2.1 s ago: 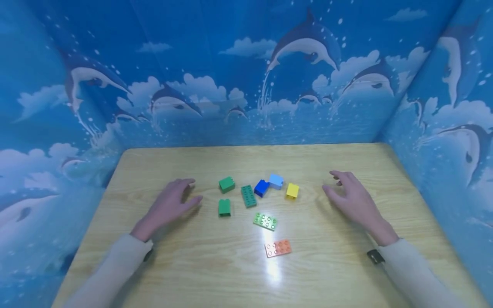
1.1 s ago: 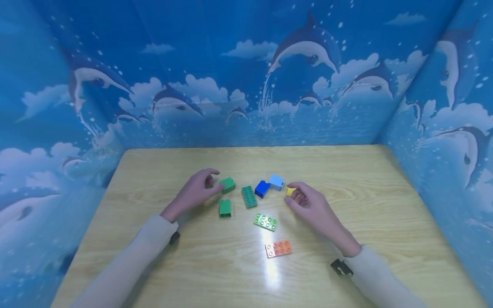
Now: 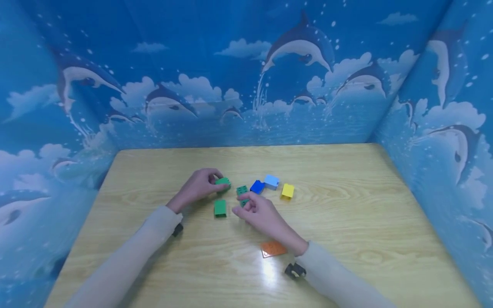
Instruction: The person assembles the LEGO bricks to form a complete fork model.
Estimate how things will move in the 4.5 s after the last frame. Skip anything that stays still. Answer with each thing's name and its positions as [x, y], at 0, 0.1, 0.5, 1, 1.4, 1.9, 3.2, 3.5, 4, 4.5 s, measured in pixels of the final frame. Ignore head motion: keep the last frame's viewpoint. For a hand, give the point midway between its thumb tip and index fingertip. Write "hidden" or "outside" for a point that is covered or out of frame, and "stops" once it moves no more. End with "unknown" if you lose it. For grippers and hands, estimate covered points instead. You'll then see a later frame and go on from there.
green square brick: [223, 184] [222, 184] [222, 184] [215, 184] [211, 184] [207, 187] [198, 197] stops
green square brick: [220, 208] [220, 208] [220, 208] [220, 206] [222, 208] [220, 213] [203, 189] [201, 188] stops
left hand: [226, 183] [225, 183] [223, 184] [215, 185] [210, 186] [205, 187] [197, 194] stops
right hand: [234, 205] [232, 205] [226, 202] [216, 205] [216, 210] [215, 212] [203, 190] [199, 189] [195, 186] [195, 187]

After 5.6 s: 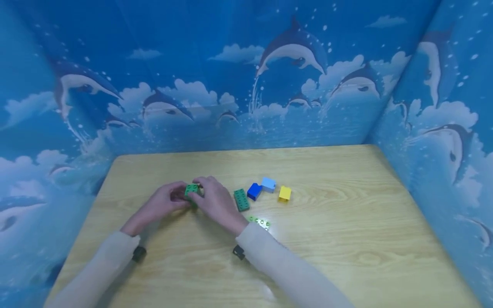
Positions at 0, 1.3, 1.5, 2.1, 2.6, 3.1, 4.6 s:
lime green flat plate: [259, 222] [259, 222] [259, 222] [259, 222] [259, 222] [258, 226] [251, 236]
orange flat plate: [269, 254] [269, 254] [269, 254] [269, 254] [269, 254] [273, 254] [274, 236]
left hand: [192, 197] [212, 218] [224, 221] [242, 223] [250, 224] [252, 226] [243, 239]
right hand: [190, 188] [238, 193] [247, 199] [269, 228] [273, 252] [274, 254] [281, 237]

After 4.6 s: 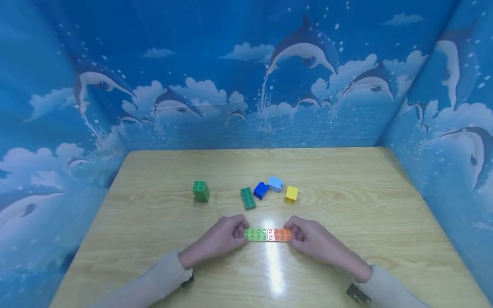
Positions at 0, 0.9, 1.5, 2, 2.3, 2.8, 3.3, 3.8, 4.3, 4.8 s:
yellow square brick: [291, 193] [291, 193] [291, 193] [292, 195] [291, 197] [291, 201] [292, 213] [291, 225] [289, 231] [288, 232]
right hand: [286, 237] [296, 198] [294, 189] [292, 193] [292, 195] [294, 200] [293, 211] [291, 225] [289, 232] [289, 233]

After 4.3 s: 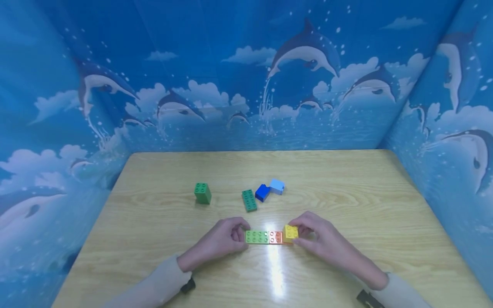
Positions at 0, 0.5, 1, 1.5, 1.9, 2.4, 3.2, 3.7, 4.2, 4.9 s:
light blue square brick: [277, 187] [277, 187] [277, 187] [277, 187] [277, 187] [277, 187] [277, 187] [277, 186] [279, 186] [288, 190]
right hand: [291, 234] [291, 236] [289, 235] [290, 236] [288, 233] [293, 212] [283, 188] [280, 189] [283, 186] [290, 187]

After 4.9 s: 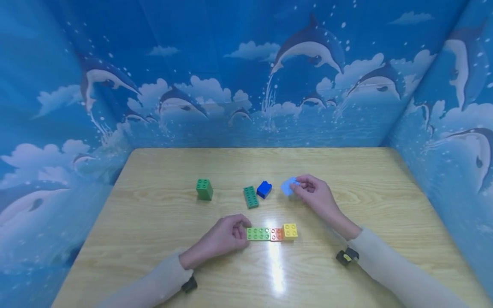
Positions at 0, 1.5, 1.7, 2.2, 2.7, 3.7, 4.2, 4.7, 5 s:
light blue square brick: [290, 187] [276, 220] [273, 227] stops
left hand: [250, 236] [249, 237] [250, 237] [250, 237] [249, 237] [250, 237] [251, 234] [251, 208] [257, 193]
right hand: [292, 184] [274, 221] [272, 228] [271, 233] stops

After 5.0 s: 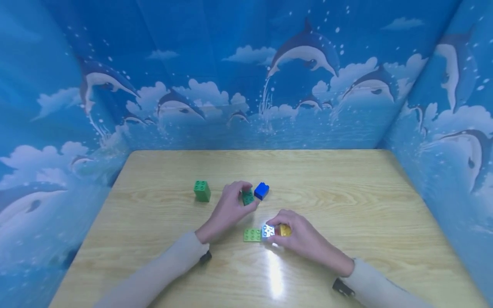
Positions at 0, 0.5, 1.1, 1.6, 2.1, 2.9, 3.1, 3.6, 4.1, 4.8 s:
dark blue square brick: [261, 190] [261, 190] [262, 189] [263, 188] [265, 188] [267, 183] [264, 183] [255, 189] [248, 199] [246, 221]
left hand: [254, 195] [261, 188] [264, 188] [267, 187] [266, 186] [266, 181] [264, 182] [254, 187] [247, 198] [245, 222]

